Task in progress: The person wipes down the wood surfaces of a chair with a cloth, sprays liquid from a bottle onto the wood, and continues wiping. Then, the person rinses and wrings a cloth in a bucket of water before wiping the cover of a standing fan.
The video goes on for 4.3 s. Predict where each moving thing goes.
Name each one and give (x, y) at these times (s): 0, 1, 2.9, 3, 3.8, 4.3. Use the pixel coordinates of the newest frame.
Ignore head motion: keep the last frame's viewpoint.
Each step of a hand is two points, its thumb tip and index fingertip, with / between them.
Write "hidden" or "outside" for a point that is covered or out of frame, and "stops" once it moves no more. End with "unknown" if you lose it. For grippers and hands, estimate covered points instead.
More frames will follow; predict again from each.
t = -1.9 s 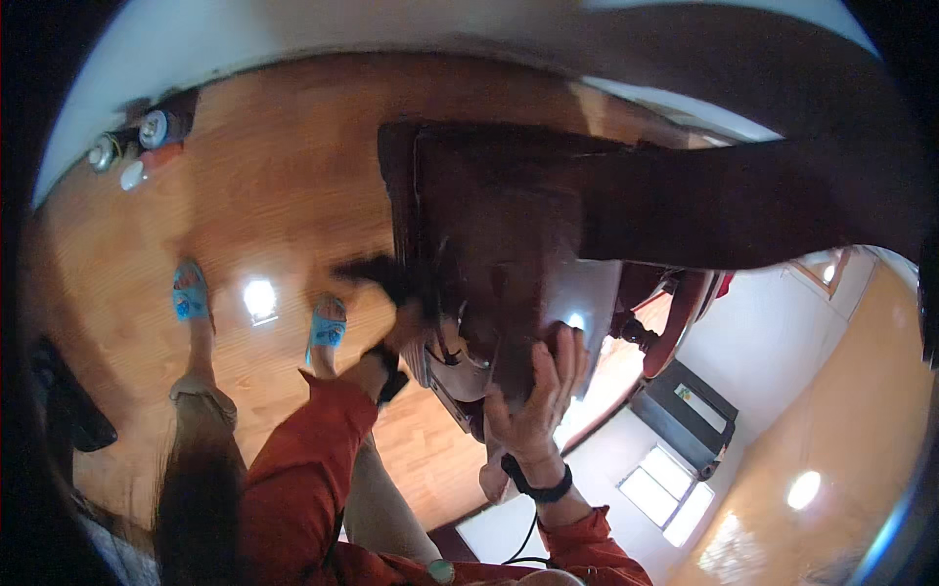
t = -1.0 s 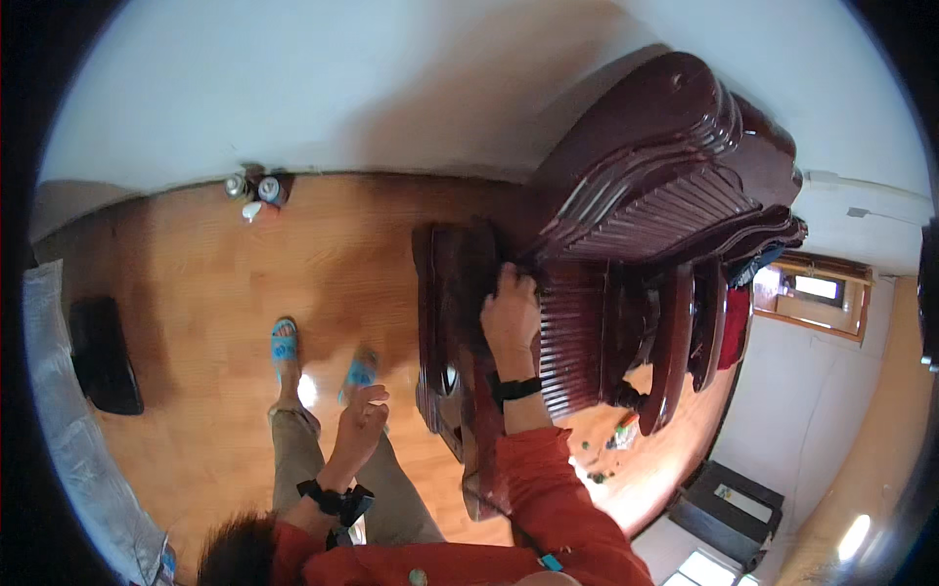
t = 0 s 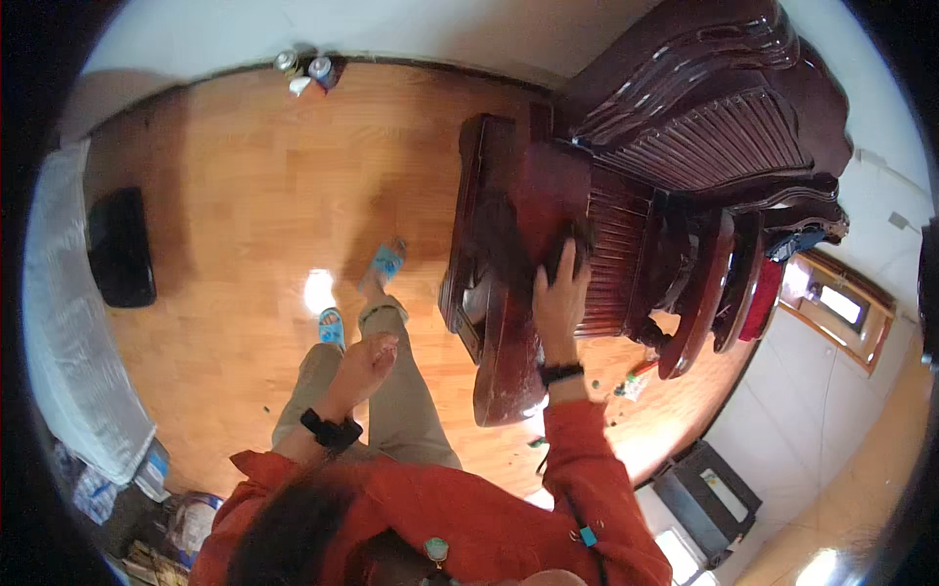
dark brown cloth: (525, 245) (438, 398) (389, 373) (388, 376) (461, 345) (445, 348)
left hand: (389, 349)/(391, 337) (398, 420)/(399, 411) (390, 389)/(388, 378) (381, 388)/(380, 378) (433, 345)/(436, 337) (422, 364)/(425, 357)
right hand: (544, 264)/(575, 236) (446, 384)/(447, 366) (400, 371)/(400, 360) (393, 379)/(392, 368) (494, 349)/(498, 342) (476, 320)/(481, 312)

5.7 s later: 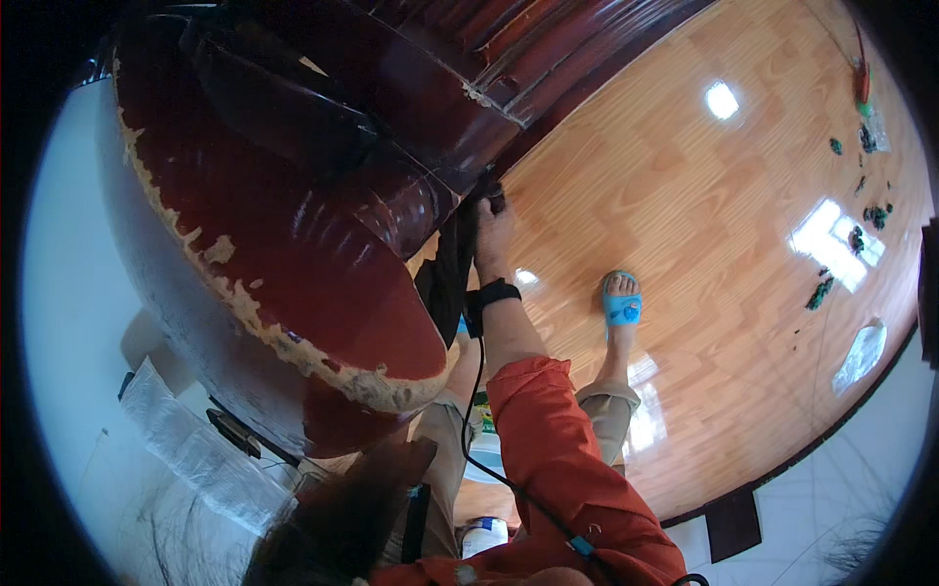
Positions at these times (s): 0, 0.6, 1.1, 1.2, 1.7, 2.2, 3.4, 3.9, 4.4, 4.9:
dark brown cloth: (453, 264) (450, 283) (452, 284) (449, 281) (488, 231) (501, 261) (491, 260) (588, 332) (552, 104) (707, 28)
left hand: (420, 335)/(421, 320) (423, 335)/(423, 322) (443, 326)/(445, 317) (431, 332)/(434, 322) (441, 319)/(436, 306) (462, 327)/(463, 312) (479, 313)/(478, 298) (619, 423)/(624, 360) outside (528, 35)/outside
right hand: (477, 196)/(483, 192) (459, 210)/(474, 199) (460, 213)/(470, 209) (461, 208)/(473, 203) (491, 127)/(518, 109) (501, 168)/(511, 167) (515, 140)/(522, 119) (628, 311)/(612, 273) (563, 101)/(562, 84) (723, 31)/(728, 9)

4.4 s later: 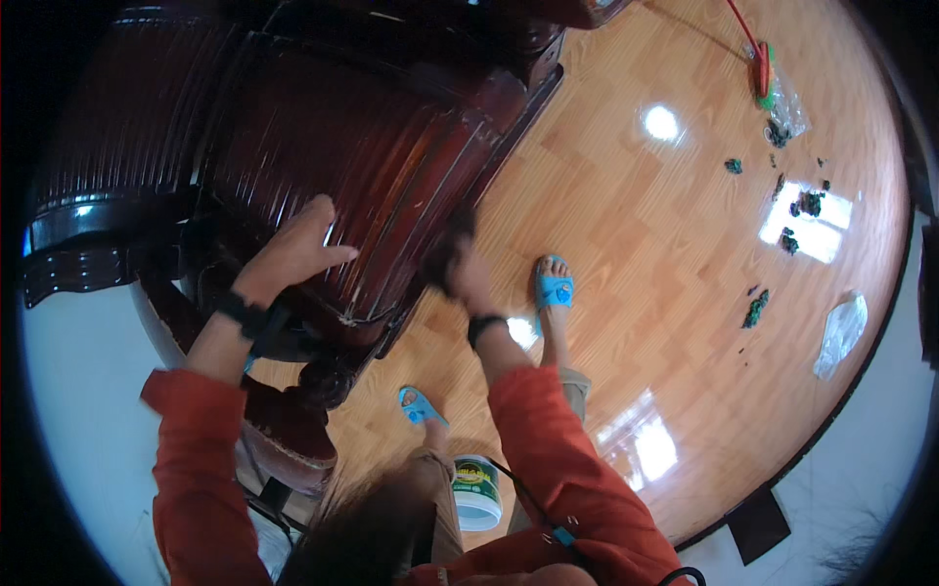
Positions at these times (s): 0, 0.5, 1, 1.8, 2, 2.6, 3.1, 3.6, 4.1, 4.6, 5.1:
dark brown cloth: (446, 255) (562, 138) (462, 252) (386, 327) (437, 272) (390, 260) (482, 203) (470, 271) (570, 121) (548, 10) (476, 112)
left hand: (345, 249)/(330, 216) (394, 240)/(370, 201) (396, 237)/(372, 200) (429, 170)/(389, 187) (420, 178)/(380, 186) (410, 173)/(388, 194) (393, 184)/(365, 206) (380, 204)/(355, 217) (383, 221)/(369, 226) (343, 243)/(351, 228) (358, 228)/(362, 205)
right hand: (453, 252)/(453, 233) (580, 132)/(583, 102) (460, 256)/(461, 239) (382, 315)/(425, 296) (441, 242)/(453, 231) (380, 304)/(384, 273) (500, 200)/(504, 180) (481, 252)/(484, 241) (525, 126)/(550, 112) (546, 32)/(534, 7) (423, 111)/(467, 96)

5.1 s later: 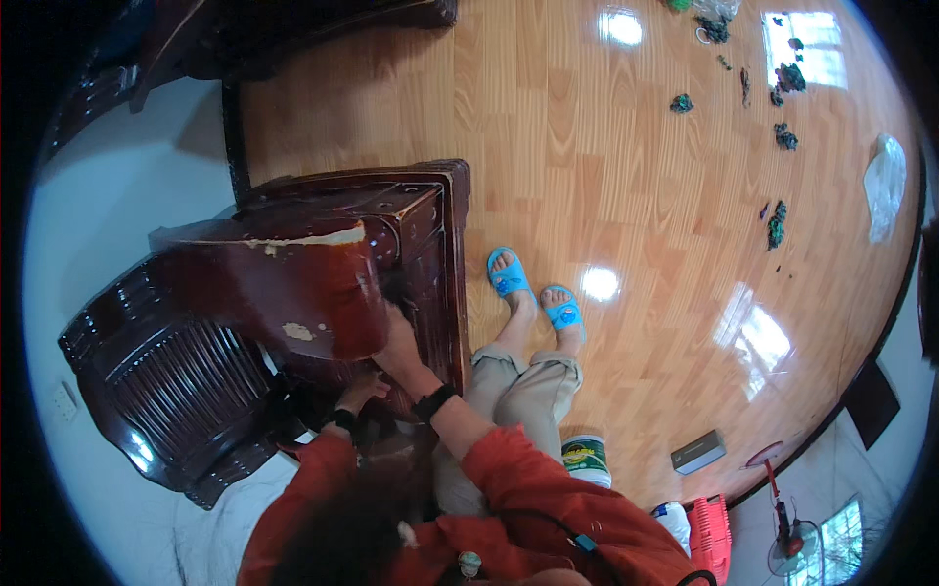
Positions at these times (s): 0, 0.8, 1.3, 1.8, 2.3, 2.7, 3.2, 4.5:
dark brown cloth: (393, 292) (387, 190) (383, 210) (259, 185) (427, 191) (361, 140) (273, 196) (251, 189)
left hand: (386, 375)/(381, 353) (225, 278)/(210, 259) (239, 286)/(221, 268) (251, 283)/(232, 267) (258, 302)/(246, 286) (260, 293)/(238, 272) (324, 363)/(321, 335) (286, 306)/(281, 277)
right hand: (364, 322)/(379, 287) (433, 225)/(412, 211) (385, 191)/(376, 193) (266, 190)/(269, 186) (432, 192)/(432, 187) (348, 139)/(350, 142) (279, 202)/(285, 187) (255, 191)/(245, 194)

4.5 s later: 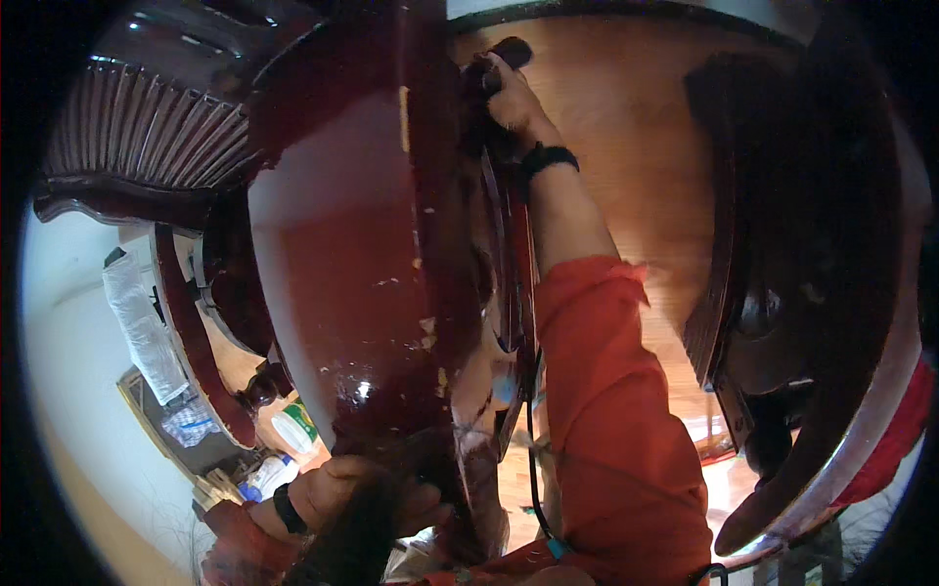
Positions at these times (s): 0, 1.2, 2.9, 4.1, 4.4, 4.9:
dark brown cloth: (491, 73) (443, 383) (606, 525) (445, 504) (574, 531) (480, 464)
left hand: (385, 453)/(422, 467) (378, 478)/(386, 440) (405, 486)/(416, 478) (382, 523)/(383, 514) (396, 536)/(397, 528) (416, 552)/(418, 543)
right hand: (489, 88)/(482, 57) (436, 416)/(438, 400) (598, 549)/(611, 533) (471, 522)/(451, 512) (566, 517)/(575, 505) (482, 485)/(479, 467)

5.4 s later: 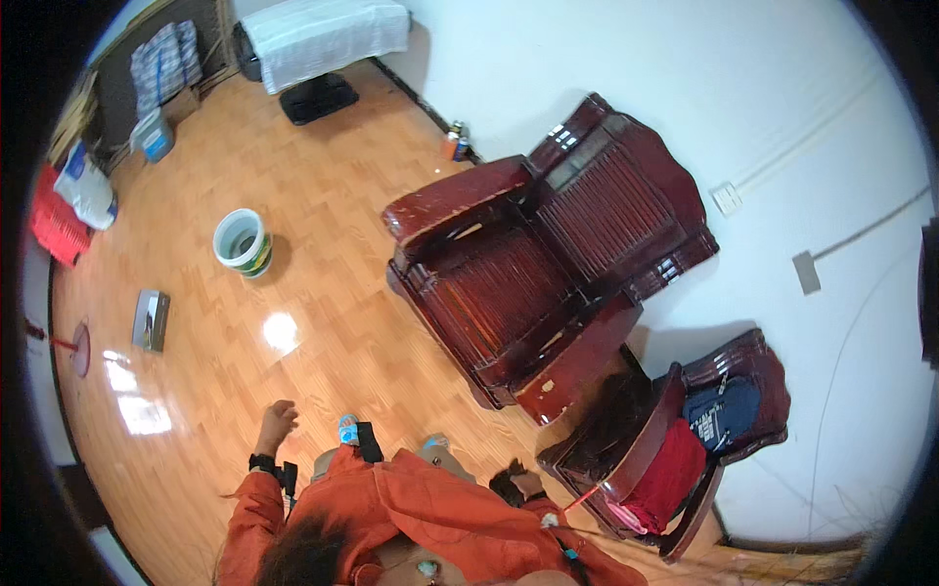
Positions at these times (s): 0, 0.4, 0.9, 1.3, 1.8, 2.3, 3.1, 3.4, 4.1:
dark brown cloth: (508, 482) (477, 463) (437, 302) (434, 218) (274, 269) (270, 227) (193, 247) (147, 282) (240, 251)
left hand: (291, 405)/(293, 401) (230, 472)/(229, 475) (251, 429)/(255, 429) (253, 425)/(255, 426) (238, 368)/(240, 370) (184, 360)/(186, 362) (168, 336)/(175, 343) (139, 285)/(149, 285) (239, 265)/(237, 260)
right hand: (510, 467)/(513, 471) (476, 456)/(485, 458) (447, 290)/(455, 280) (418, 228)/(424, 223) (285, 259)/(283, 261) (272, 215)/(274, 212) (188, 238)/(187, 240) (151, 281)/(151, 283) (239, 241)/(245, 245)

